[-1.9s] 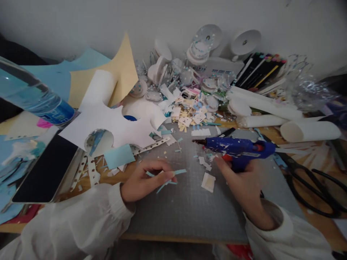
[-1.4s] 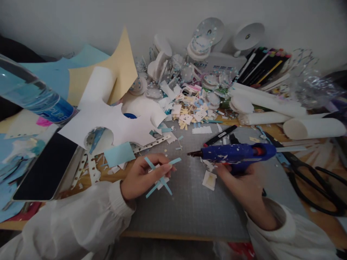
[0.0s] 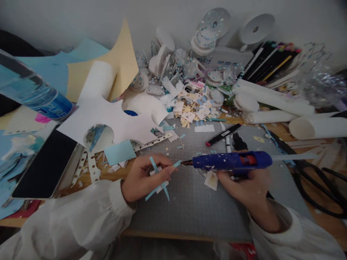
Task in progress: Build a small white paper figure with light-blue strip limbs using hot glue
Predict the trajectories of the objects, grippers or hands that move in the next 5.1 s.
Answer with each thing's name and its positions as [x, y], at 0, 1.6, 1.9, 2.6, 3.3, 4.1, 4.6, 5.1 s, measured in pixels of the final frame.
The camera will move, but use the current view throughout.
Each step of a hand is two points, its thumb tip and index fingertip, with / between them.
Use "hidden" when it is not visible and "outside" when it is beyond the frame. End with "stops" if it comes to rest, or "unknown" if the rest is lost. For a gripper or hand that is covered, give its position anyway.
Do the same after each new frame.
blue hot glue gun: [232, 162] hidden [296, 171] stops
white paper figure with light-blue strip limbs: [161, 180] [168, 173] [170, 170] [176, 163] [179, 167] [181, 164] [179, 164] [181, 167]
left hand: [176, 167]/[175, 173] [173, 162]/[174, 164] [171, 156]/[173, 160] [170, 158]/[177, 157] [172, 162]/[169, 160] [172, 162]/[172, 165] [174, 163]/[171, 166] [175, 166]/[173, 169]

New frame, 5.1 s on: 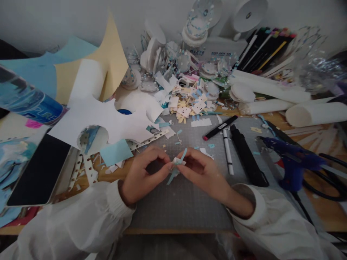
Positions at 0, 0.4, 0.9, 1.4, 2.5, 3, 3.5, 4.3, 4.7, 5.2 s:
white paper figure with light-blue strip limbs: [177, 163] [177, 165] [176, 168] [175, 167] [176, 162] [180, 169] [164, 189] [170, 224] [168, 207] [177, 185]
left hand: [171, 162]/[170, 166] [174, 165]/[172, 167] [173, 164]/[171, 167] [175, 165]/[173, 166] [176, 169]/[176, 162] [175, 175]/[174, 163] [152, 183]/[153, 164] [153, 219]/[164, 209] [159, 202]/[169, 195] [130, 196]/[138, 191]
right hand: [177, 167]/[178, 163] [177, 165]/[179, 164] [175, 168]/[179, 166] [175, 168]/[179, 166] [180, 165]/[184, 161] [230, 148]/[222, 158] [245, 197]/[247, 219] [240, 197]/[238, 215] [188, 224]/[177, 208] [183, 202]/[176, 181]

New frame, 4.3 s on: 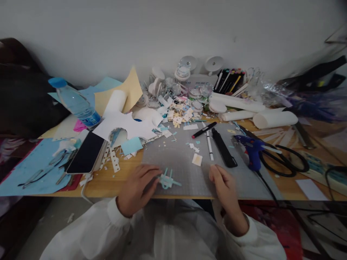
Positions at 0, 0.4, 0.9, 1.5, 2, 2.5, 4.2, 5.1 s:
white paper figure with light-blue strip limbs: [167, 181] [166, 171] [173, 162] stops
left hand: [157, 179]/[164, 173] [160, 168]/[167, 164] [143, 161]/[148, 159] [159, 156]/[159, 165] [173, 169]/[173, 166] [171, 169]/[165, 172] [135, 149]/[133, 154] [154, 139]/[144, 160]
right hand: [212, 166]/[214, 181] [179, 184]/[172, 172] [177, 174]/[172, 160] [181, 157]/[179, 164] [172, 169]/[183, 178] [168, 169]/[179, 172] [218, 171]/[210, 169] [201, 162]/[205, 154]

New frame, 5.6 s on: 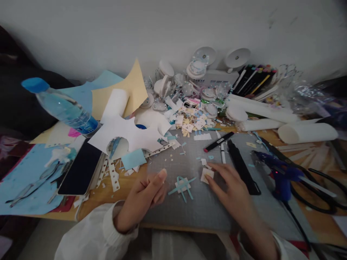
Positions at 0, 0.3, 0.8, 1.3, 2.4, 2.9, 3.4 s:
small white paper square with yellowish patch: [207, 176] [208, 172] [208, 172] [208, 174] [168, 186] [166, 183] [177, 166]
left hand: [166, 171]/[153, 200] [182, 180]/[166, 207] [166, 181]/[161, 204] [145, 186]/[150, 193] [163, 180]/[168, 179] [162, 179]/[166, 175] [171, 163]/[175, 159]
right hand: [209, 176]/[208, 164] [195, 195]/[197, 186] [228, 186]/[226, 192] [211, 181]/[215, 168] [255, 201]/[253, 196] [268, 179]/[285, 188] unknown

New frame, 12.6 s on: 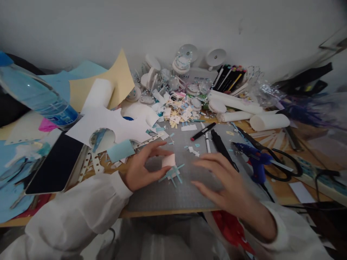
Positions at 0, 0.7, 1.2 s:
small white paper square with yellowish patch: [169, 161] [175, 161] [180, 159]
left hand: [169, 171]/[167, 143] [171, 171]/[173, 146] [171, 170]/[172, 149]
right hand: [196, 180]/[194, 167] [180, 166]/[180, 157] [186, 163]/[183, 155]

